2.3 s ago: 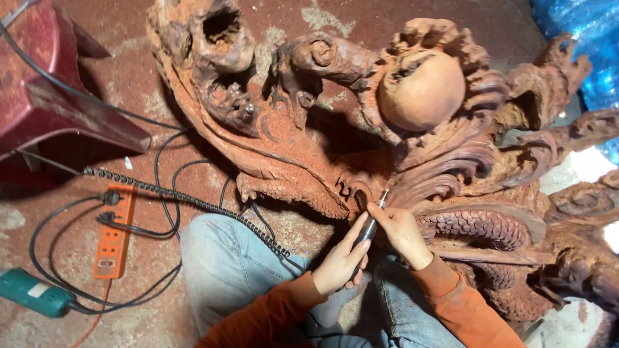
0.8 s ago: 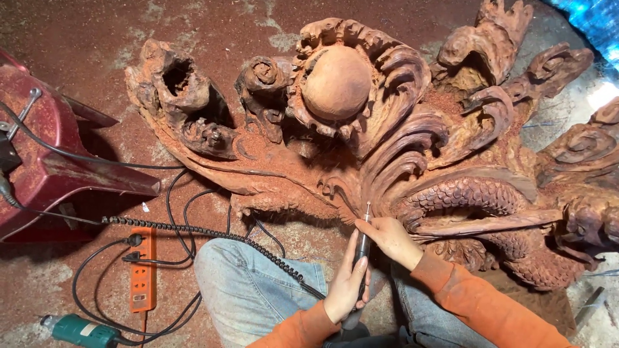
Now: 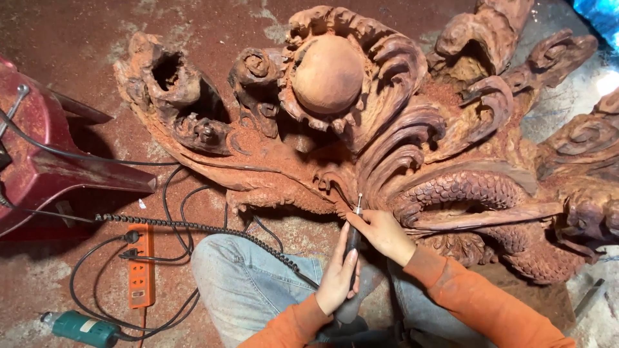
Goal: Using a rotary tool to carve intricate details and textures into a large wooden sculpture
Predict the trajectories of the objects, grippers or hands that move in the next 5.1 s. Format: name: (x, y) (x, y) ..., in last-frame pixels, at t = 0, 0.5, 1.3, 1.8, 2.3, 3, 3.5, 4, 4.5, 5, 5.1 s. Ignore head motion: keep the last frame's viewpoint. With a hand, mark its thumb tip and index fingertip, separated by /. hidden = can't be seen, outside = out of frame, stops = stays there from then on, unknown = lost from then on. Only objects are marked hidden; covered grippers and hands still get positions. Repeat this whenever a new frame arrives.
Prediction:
left hand: (354, 252)/(345, 223) (352, 256)/(348, 227) (351, 255)/(346, 226) (352, 263)/(346, 233) (351, 257)/(344, 229) (353, 257)/(346, 228) (355, 262)/(348, 233) stops
right hand: (351, 216)/(364, 233) (353, 222)/(364, 237) (352, 221)/(361, 238) (352, 229)/(367, 246) (350, 224)/(358, 237) (352, 223)/(360, 232) (354, 228)/(368, 244) stops

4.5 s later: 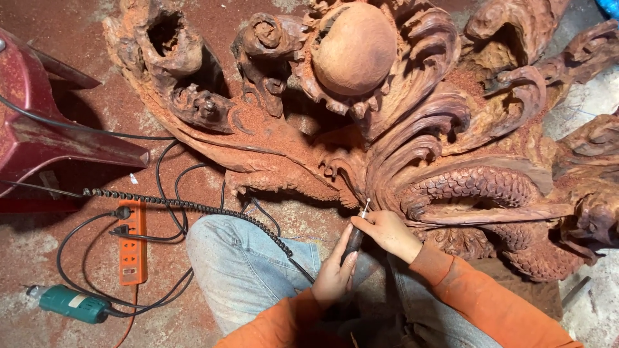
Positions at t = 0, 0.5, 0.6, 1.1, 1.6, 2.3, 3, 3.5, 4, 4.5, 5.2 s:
black rotary carving handpiece: (354, 241) (354, 240) (354, 238) (358, 236) (359, 234) (364, 220) (364, 228) (362, 233) (351, 250) (330, 225) (325, 206)
left hand: (355, 255)/(348, 225) (354, 254)/(350, 223) (354, 252)/(349, 221) (356, 249)/(351, 219) (360, 249)/(353, 217) (366, 233)/(358, 202) (366, 241)/(358, 210) (363, 247)/(354, 216) (350, 266)/(345, 232) (328, 243)/(324, 210) (324, 220)/(319, 190)
right hand: (355, 220)/(364, 235) (356, 220)/(369, 238) (356, 217)/(368, 235) (359, 215)/(367, 233) (361, 212)/(368, 229) (367, 196)/(369, 218) (366, 203)/(369, 225) (361, 209)/(369, 232) (351, 231)/(361, 245) (334, 205)/(336, 221) (329, 183)/(330, 203)

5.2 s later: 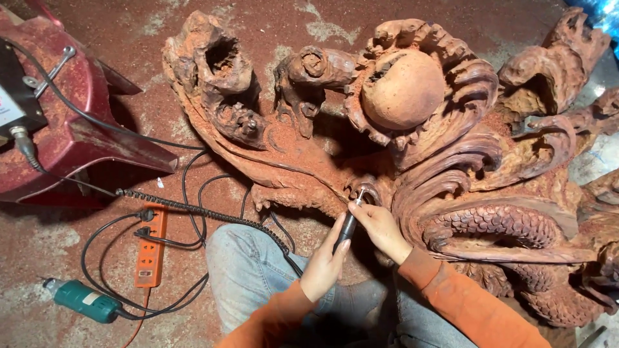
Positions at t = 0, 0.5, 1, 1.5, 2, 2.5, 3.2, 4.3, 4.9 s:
left hand: (346, 243)/(343, 213) (347, 252)/(342, 221) stops

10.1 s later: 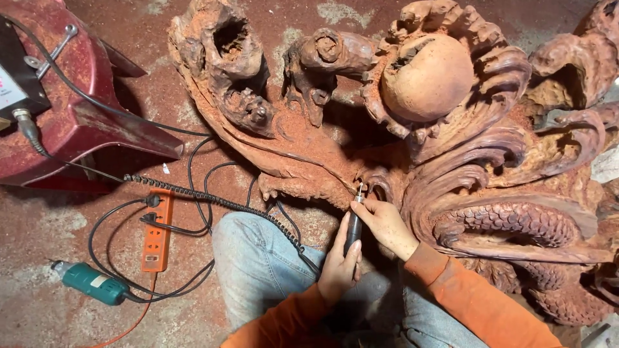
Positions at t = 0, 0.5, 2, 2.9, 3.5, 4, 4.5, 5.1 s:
black rotary carving handpiece: (354, 228) (356, 228) (354, 233) (354, 233) (350, 220) (344, 206) (341, 215) (337, 219)
left hand: (357, 246)/(348, 215) (359, 246)/(350, 214) (358, 250)/(349, 219) (358, 250)/(349, 219) (351, 235)/(346, 202) (344, 218)/(343, 187) (342, 229)/(337, 198) (338, 233)/(334, 202)
right hand: (356, 205)/(357, 221) (359, 205)/(360, 220) (355, 210)/(360, 224) (356, 211)/(362, 226) (357, 195)/(355, 212) (358, 183)/(357, 204) (351, 190)/(352, 212) (346, 195)/(350, 217)

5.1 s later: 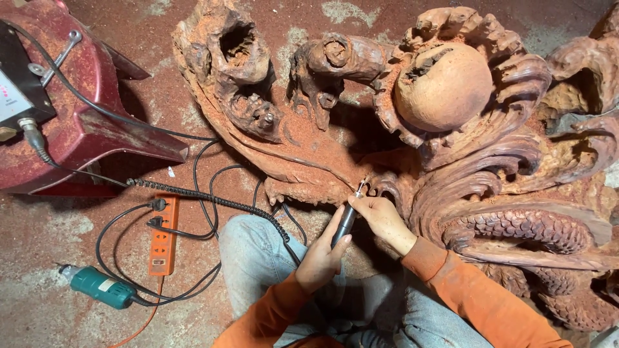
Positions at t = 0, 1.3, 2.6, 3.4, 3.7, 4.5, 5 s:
black rotary carving handpiece: (345, 224) (344, 225) (357, 201) (363, 205) (361, 190) (365, 181) (367, 182)
left hand: (347, 240)/(342, 207) (345, 240)/(341, 205) (361, 216)/(362, 184) (368, 222)/(370, 189) (360, 205)/(370, 179) (361, 191)/(372, 169) (363, 193)/(374, 171)
right hand: (354, 199)/(359, 222) (353, 200)/(355, 221) (370, 178)/(361, 194) (374, 179)/(364, 190) (380, 175)/(366, 180) (388, 170)/(362, 170) (392, 170)/(366, 171)

